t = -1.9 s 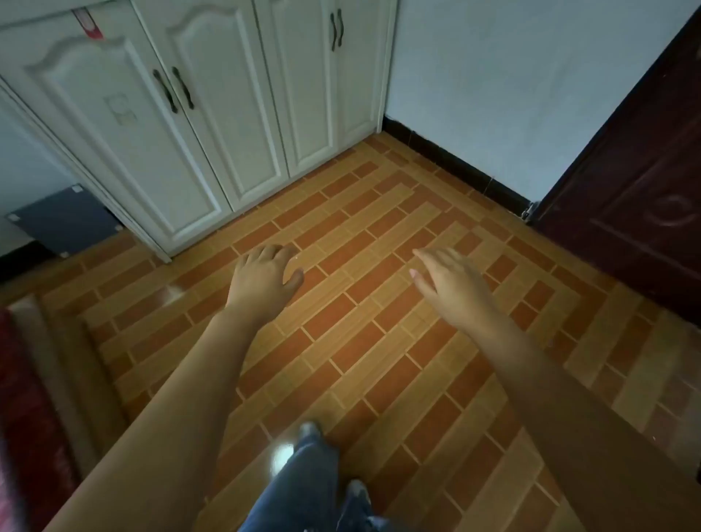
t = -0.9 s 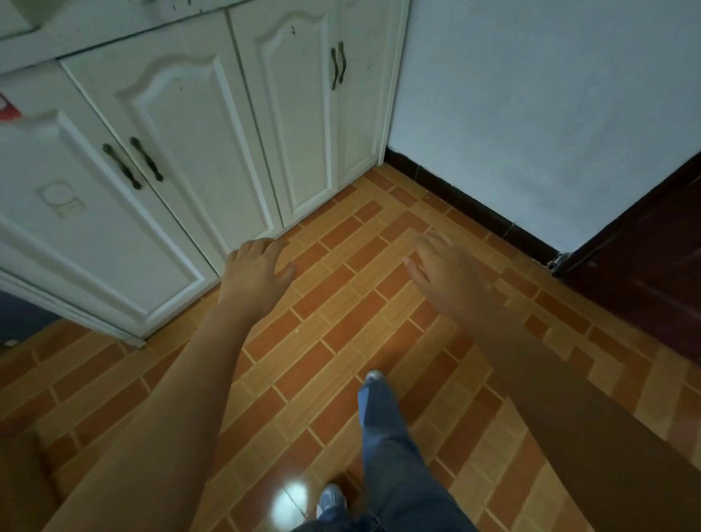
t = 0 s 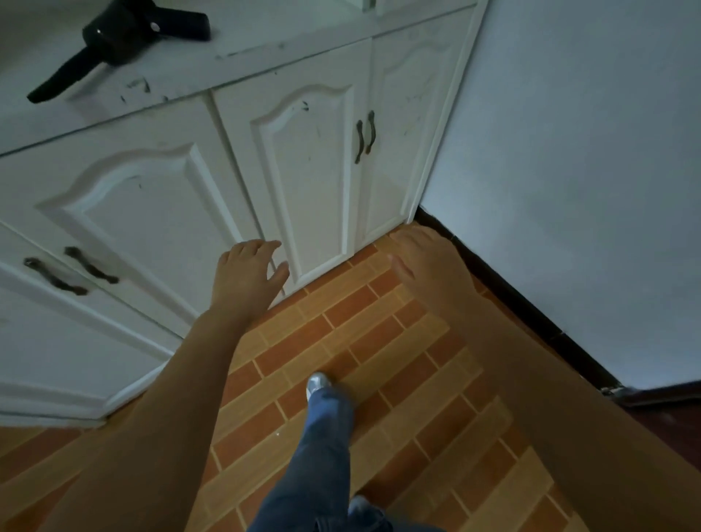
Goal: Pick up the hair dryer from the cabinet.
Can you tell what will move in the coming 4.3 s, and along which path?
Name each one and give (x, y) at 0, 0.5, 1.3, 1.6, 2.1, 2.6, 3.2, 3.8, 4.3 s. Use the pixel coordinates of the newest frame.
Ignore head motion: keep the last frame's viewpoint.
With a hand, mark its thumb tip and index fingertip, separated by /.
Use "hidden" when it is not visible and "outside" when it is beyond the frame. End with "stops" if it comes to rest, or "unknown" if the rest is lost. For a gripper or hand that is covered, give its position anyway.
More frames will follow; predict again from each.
black handheld blower (hair dryer): (118, 32) (118, 32) (118, 32) (118, 32) (118, 32) (118, 36) (128, 24) outside (246, 14)
left hand: (281, 262)/(275, 243) (289, 169)/(285, 159) (232, 138)/(217, 127) (176, 126)/(149, 109) (95, 114)/(41, 93) (84, 111)/(5, 92) (71, 95)/outside (99, 62)/(22, 39) (150, 59)/(80, 33)
right hand: (391, 255)/(398, 250) (357, 160)/(362, 152) (295, 96)/(297, 92) (237, 58)/(234, 55) (190, 31)/(182, 5) (177, 38)/(178, 28) (185, 31)/(186, 20) (239, 20)/(235, 4) (291, 41)/(290, 28)

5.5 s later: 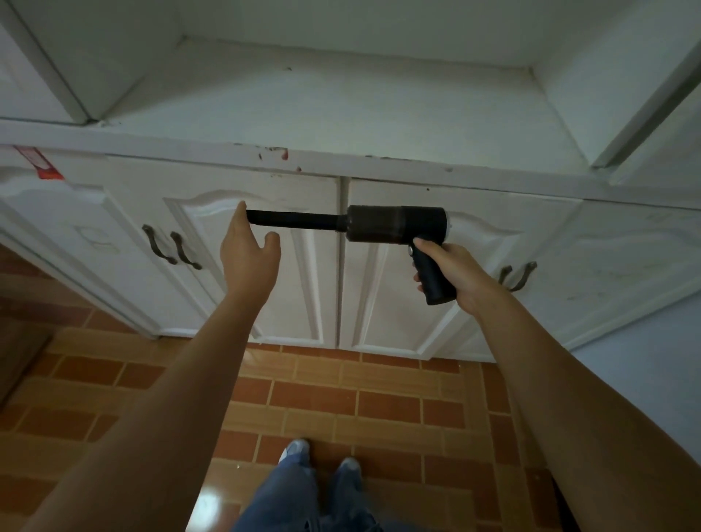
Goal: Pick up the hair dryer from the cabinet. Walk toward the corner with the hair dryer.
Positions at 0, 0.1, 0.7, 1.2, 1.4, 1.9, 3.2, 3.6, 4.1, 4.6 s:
black handheld blower (hair dryer): (388, 224) (381, 225) (284, 263) (51, 384) outside outside hidden hidden hidden hidden
left hand: (267, 232)/(239, 202) (259, 240)/(233, 211) (156, 312)/(124, 287) outside outside unknown
right hand: (413, 241)/(412, 253) (405, 241)/(406, 251) (307, 272)/(317, 279) (77, 386)/(110, 379) outside outside unknown

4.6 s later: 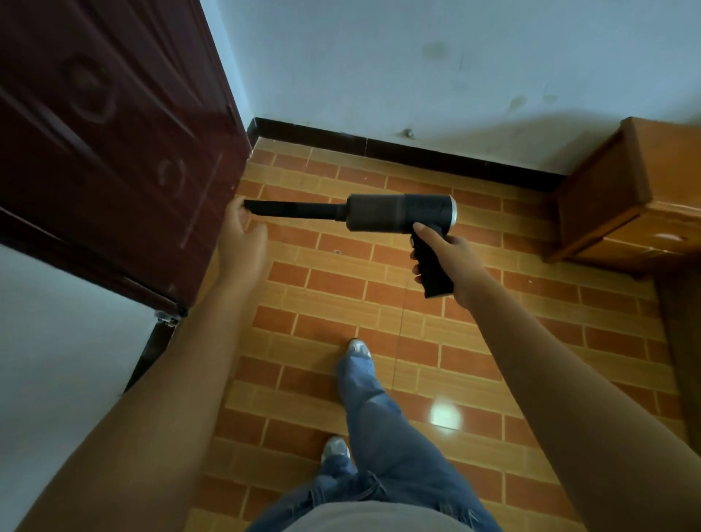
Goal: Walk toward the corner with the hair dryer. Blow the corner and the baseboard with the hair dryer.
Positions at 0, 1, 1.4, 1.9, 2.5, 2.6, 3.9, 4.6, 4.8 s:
black handheld blower (hair dryer): (390, 213) (323, 41) (301, 4) outside outside outside (315, 112) (315, 132) (311, 134)
left hand: (257, 221)/(246, 193) (224, 54)/(215, 38) (208, 16)/(203, 3) outside outside outside (269, 108)/(271, 99) (276, 134)/(275, 122) (276, 140)/(274, 126)
right hand: (413, 229)/(414, 242) (338, 51)/(342, 66) (314, 13)/(318, 29) outside outside outside (317, 119)/(317, 124) (315, 135)/(315, 140) (315, 138)/(314, 145)

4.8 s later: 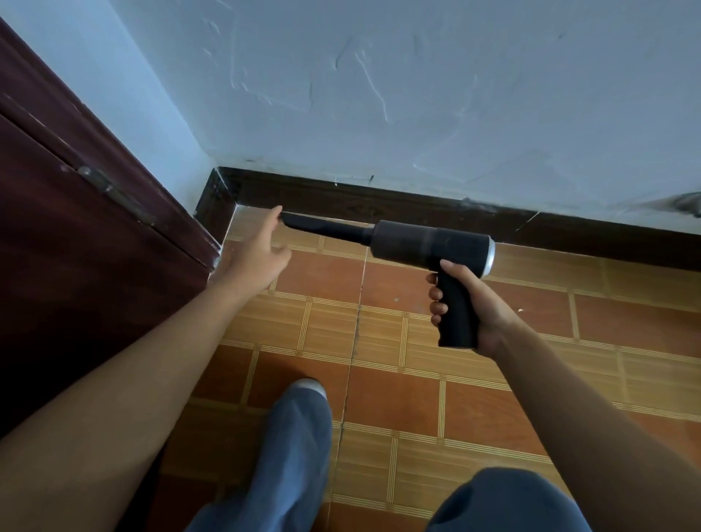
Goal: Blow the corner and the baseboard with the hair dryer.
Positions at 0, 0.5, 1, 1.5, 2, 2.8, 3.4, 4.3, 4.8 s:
black handheld blower (hair dryer): (418, 245) (396, 252) (366, 249) (359, 238) (356, 240) (353, 253) (332, 250) (313, 247) (316, 238)
left hand: (286, 247)/(277, 201) (290, 317)/(276, 282) (284, 322)/(264, 283) (284, 321)/(263, 284) (284, 320)/(263, 284) (281, 315)/(262, 284) (277, 316)/(263, 284) (274, 319)/(264, 284) (282, 316)/(263, 283)
right hand: (434, 265)/(428, 285) (408, 271)/(405, 285) (379, 259)/(368, 275) (391, 240)/(375, 274) (384, 241)/(370, 273) (362, 256)/(358, 278) (339, 255)/(339, 274) (320, 252)/(321, 271) (319, 243)/(320, 261)

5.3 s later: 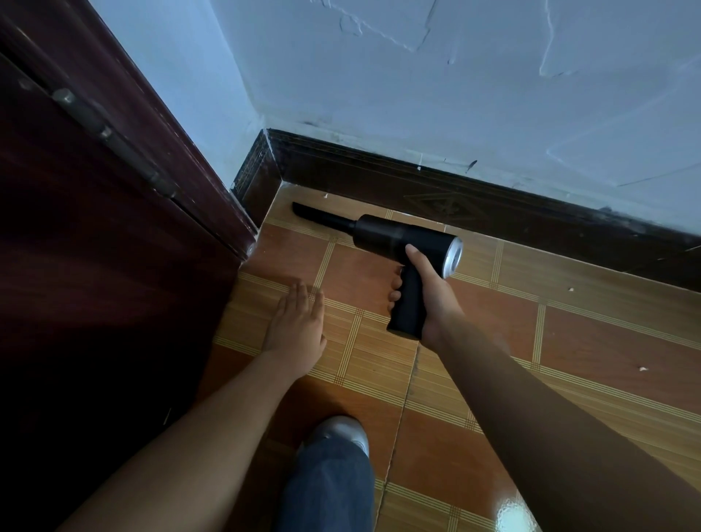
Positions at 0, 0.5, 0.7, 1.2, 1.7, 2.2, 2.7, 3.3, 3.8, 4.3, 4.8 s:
black handheld blower (hair dryer): (393, 239) (383, 232) (384, 231) (428, 238) (451, 248) (430, 237) (448, 243) (434, 233) (429, 227) (416, 221) (459, 240)
left hand: (327, 328)/(320, 280) (326, 325)/(319, 281) (323, 325)/(319, 280) (323, 326)/(318, 280) (323, 327)/(318, 280) (322, 325)/(319, 280) (323, 325)/(317, 281) (324, 326)/(318, 280) (323, 324)/(317, 281) (324, 323)/(318, 281) (347, 328)/(331, 281)
right hand: (399, 249)/(394, 272) (387, 241)/(381, 264) (388, 239)/(381, 263) (433, 247)/(423, 271) (458, 258)/(446, 281) (434, 245)/(422, 268) (454, 250)/(444, 272) (438, 245)/(431, 267) (432, 243)/(428, 262) (417, 239)/(415, 257) (459, 259)/(459, 276)

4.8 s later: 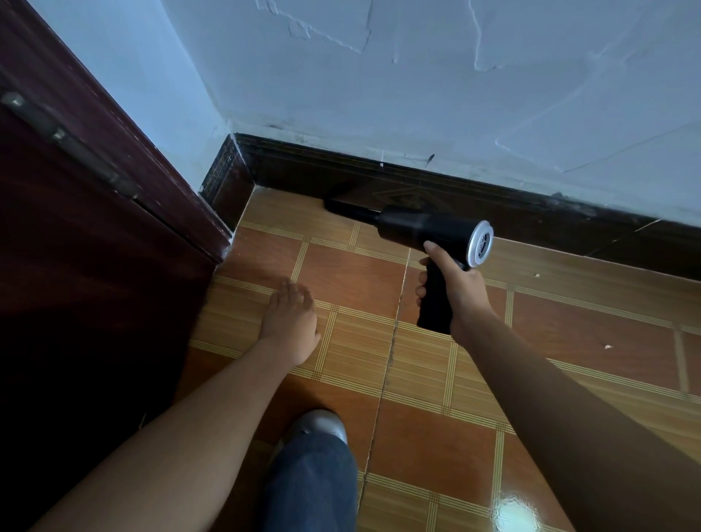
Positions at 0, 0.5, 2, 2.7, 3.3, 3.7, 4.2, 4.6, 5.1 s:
black handheld blower (hair dryer): (419, 229) (453, 243) (506, 264) (550, 290) (559, 306) (586, 318) (618, 331) (600, 326) (593, 323)
left hand: (322, 323)/(305, 279) (358, 328)/(356, 283) (392, 357)/(377, 294) (433, 329)/(424, 289) (435, 331)/(422, 291) (444, 337)/(445, 297) stops
right hand: (420, 247)/(422, 264) (453, 259)/(455, 279) (505, 280)/(501, 301) (547, 309)/(540, 325) (557, 324)/(545, 341) (584, 337)/(567, 349) (616, 349)/(596, 360) (599, 343)/(578, 355) (594, 342)/(572, 352)

